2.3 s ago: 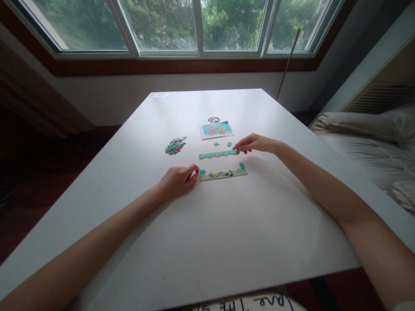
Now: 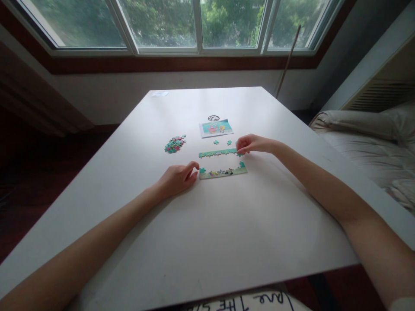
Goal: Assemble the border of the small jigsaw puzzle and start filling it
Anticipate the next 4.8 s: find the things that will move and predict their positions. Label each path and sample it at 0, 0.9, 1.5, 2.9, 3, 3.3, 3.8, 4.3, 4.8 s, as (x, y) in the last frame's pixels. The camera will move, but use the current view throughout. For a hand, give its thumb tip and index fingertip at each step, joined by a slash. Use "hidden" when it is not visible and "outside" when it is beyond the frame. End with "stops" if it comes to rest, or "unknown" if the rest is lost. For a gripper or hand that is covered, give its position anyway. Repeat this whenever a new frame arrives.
teal jigsaw edge piece: (237, 143) (237, 143) (237, 143) (242, 144) (242, 144) (243, 145) (244, 146) (246, 147) (242, 150)
right hand: (239, 155)/(238, 152) (240, 160)/(239, 159) (240, 158)/(241, 157) (242, 145)/(244, 145) (242, 145)/(243, 144) (245, 148)/(243, 145) (247, 150)/(243, 146) (247, 150)/(245, 147) (238, 147)/(241, 147)

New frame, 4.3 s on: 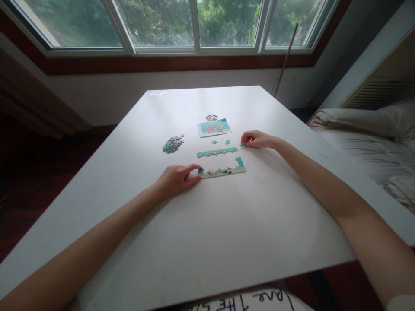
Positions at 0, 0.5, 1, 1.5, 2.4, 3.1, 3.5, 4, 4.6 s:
teal jigsaw edge piece: (243, 144) (238, 147) (238, 152) stops
right hand: (244, 148)/(242, 144) (235, 145)/(238, 144) (237, 152)/(237, 150) (237, 153)/(237, 151) (236, 149)/(234, 146) (240, 157)/(233, 148) (240, 157)/(233, 148) (240, 151)/(236, 148) (240, 150)/(237, 147)

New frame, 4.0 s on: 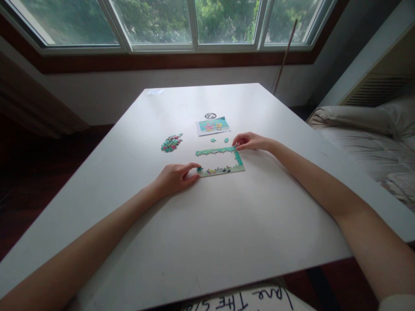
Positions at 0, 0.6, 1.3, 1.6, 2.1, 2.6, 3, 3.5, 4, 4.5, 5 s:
right hand: (237, 150)/(234, 147) (238, 150)/(234, 146) (238, 159)/(235, 152) stops

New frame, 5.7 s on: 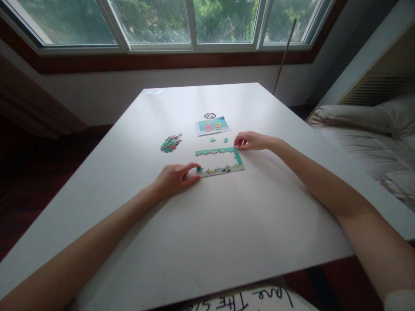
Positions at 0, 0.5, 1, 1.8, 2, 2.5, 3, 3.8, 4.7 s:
left hand: (197, 177)/(199, 168) (197, 177)/(199, 168) (198, 176)/(199, 168) (198, 176)/(199, 168) (197, 176)/(199, 168) (198, 175)/(199, 168) (197, 175)/(199, 168) (193, 168)/(198, 156) (193, 168)/(199, 155)

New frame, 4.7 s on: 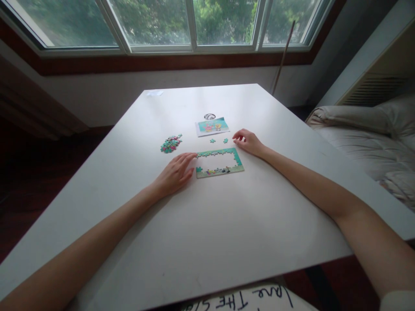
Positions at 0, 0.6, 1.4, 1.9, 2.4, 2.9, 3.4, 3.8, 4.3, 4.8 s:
teal jigsaw edge piece: (226, 141) (228, 140) (231, 142) (232, 142) (206, 143) (191, 162) stops
left hand: (193, 168)/(199, 156) (193, 168)/(199, 155) (194, 169)/(199, 155) (190, 170)/(199, 165) (182, 173)/(189, 176) (182, 173)/(191, 175) (184, 172)/(192, 176) (184, 172)/(192, 176) (182, 172)/(193, 169) (183, 170)/(193, 162)
right hand: (234, 140)/(232, 139) (231, 143)/(227, 142) (234, 142)/(229, 139) (234, 142)/(231, 143) (210, 147)/(208, 146) (190, 160)/(191, 159) (193, 161)/(193, 161) (193, 161)/(192, 161) (204, 137)/(203, 137) (211, 140)/(208, 137)

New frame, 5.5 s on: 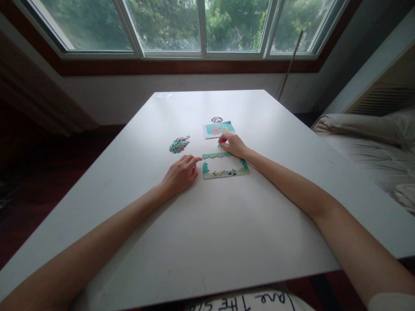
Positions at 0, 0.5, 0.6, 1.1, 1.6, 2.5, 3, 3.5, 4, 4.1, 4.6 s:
teal jigsaw edge piece: (220, 145) (220, 144) (221, 144) (220, 143) (219, 144) (213, 146) (204, 160) stops
right hand: (222, 143)/(219, 144) (220, 146)/(220, 145) (221, 146)/(220, 145) (222, 146)/(219, 143) (222, 146)/(219, 144) (215, 147)/(212, 146) (207, 158)/(202, 158) (208, 157)/(202, 159) (209, 156)/(204, 154) stops

